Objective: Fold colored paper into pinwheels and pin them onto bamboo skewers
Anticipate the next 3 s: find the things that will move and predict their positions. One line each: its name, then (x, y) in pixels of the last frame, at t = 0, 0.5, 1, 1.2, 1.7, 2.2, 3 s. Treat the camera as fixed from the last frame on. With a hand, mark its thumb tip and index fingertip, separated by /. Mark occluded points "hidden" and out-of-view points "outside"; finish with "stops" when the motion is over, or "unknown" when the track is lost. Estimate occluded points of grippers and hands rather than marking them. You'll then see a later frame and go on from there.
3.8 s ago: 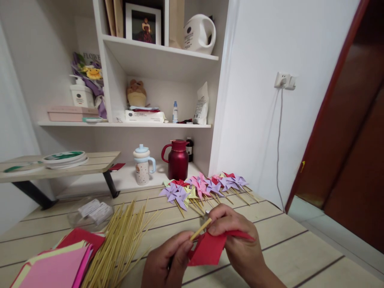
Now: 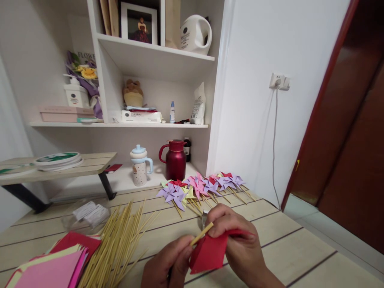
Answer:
red paper pinwheel: (211, 250) (212, 254) (210, 247) (208, 253) (202, 244) (197, 251) (202, 249)
bamboo skewer: hidden hidden hidden (171, 217) (177, 222) (185, 225) (189, 228)
right hand: (209, 232)/(211, 239) (209, 235)/(213, 241) (209, 233)/(212, 238) (207, 237)/(208, 241) (205, 231)/(203, 235) (203, 235)/(199, 240) (207, 232)/(204, 236)

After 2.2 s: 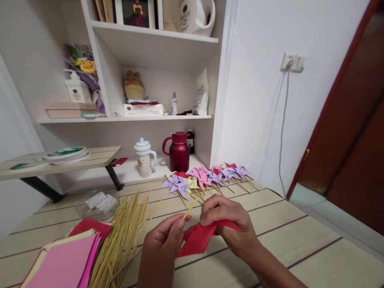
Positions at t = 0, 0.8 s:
left hand: (187, 218)/(186, 218) (190, 219)/(192, 224)

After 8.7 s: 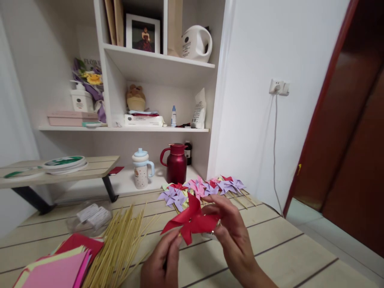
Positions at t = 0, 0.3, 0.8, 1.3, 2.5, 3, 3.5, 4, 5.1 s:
red paper pinwheel: (192, 221) (173, 214) (153, 213) (162, 216) (174, 208) (170, 215) (167, 220) (172, 211) (176, 208)
bamboo skewer: hidden (167, 231) (160, 250) (168, 247) (178, 235) (175, 244) (174, 253) (178, 244) (178, 235)
right hand: (217, 227)/(213, 201) (217, 199)/(211, 191) (164, 268)/(165, 265) (169, 250)/(170, 266) (174, 243)/(181, 257) (171, 252)/(178, 264) (169, 259)/(176, 271) (173, 244)/(176, 257) (175, 242)/(179, 256)

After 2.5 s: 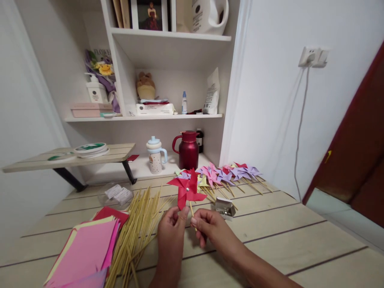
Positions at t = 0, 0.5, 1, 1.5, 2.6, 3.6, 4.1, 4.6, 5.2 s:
red paper pinwheel: (187, 189) (184, 194) (181, 198) (186, 191) (190, 188) (186, 190) (183, 193) (175, 193) (183, 188)
bamboo skewer: (192, 211) (188, 218) (187, 226) (194, 219) (194, 212) (190, 211) (188, 212) (182, 219) (192, 213)
left hand: (189, 206)/(184, 211) (176, 202)/(176, 211) (168, 200)/(163, 199) (191, 209)/(184, 217) (186, 207)/(178, 203) (196, 211)/(194, 219) (195, 212)/(191, 221) (185, 208)/(182, 214) (193, 207)/(186, 204)
right hand: (189, 217)/(195, 229) (187, 225)/(193, 235) (185, 229)/(191, 240) (188, 218)/(191, 230) (190, 216)/(194, 229) (189, 218)/(193, 232) (187, 222)/(192, 235) (187, 223)/(191, 230) (187, 223)/(193, 229)

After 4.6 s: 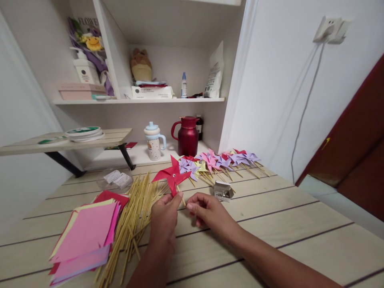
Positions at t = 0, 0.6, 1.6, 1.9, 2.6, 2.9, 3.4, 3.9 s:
red paper pinwheel: (173, 176) (182, 171) (223, 159) (232, 157) stops
bamboo skewer: (182, 198) (192, 193) (236, 171) (244, 167) (244, 169) (244, 169) hidden hidden
left hand: (184, 190)/(181, 196) (193, 189)/(184, 187) (190, 193)/(191, 192) (188, 192)/(189, 192) (190, 192)/(190, 193) (189, 192)/(190, 194) (213, 239)/(216, 245) outside/(94, 269)

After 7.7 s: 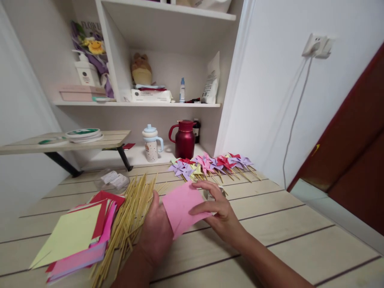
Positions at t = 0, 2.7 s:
pink paper square: (185, 207) (179, 199)
left hand: (161, 189)/(188, 188) (173, 194)/(177, 188)
right hand: (196, 211)/(189, 215) (188, 207)/(186, 210)

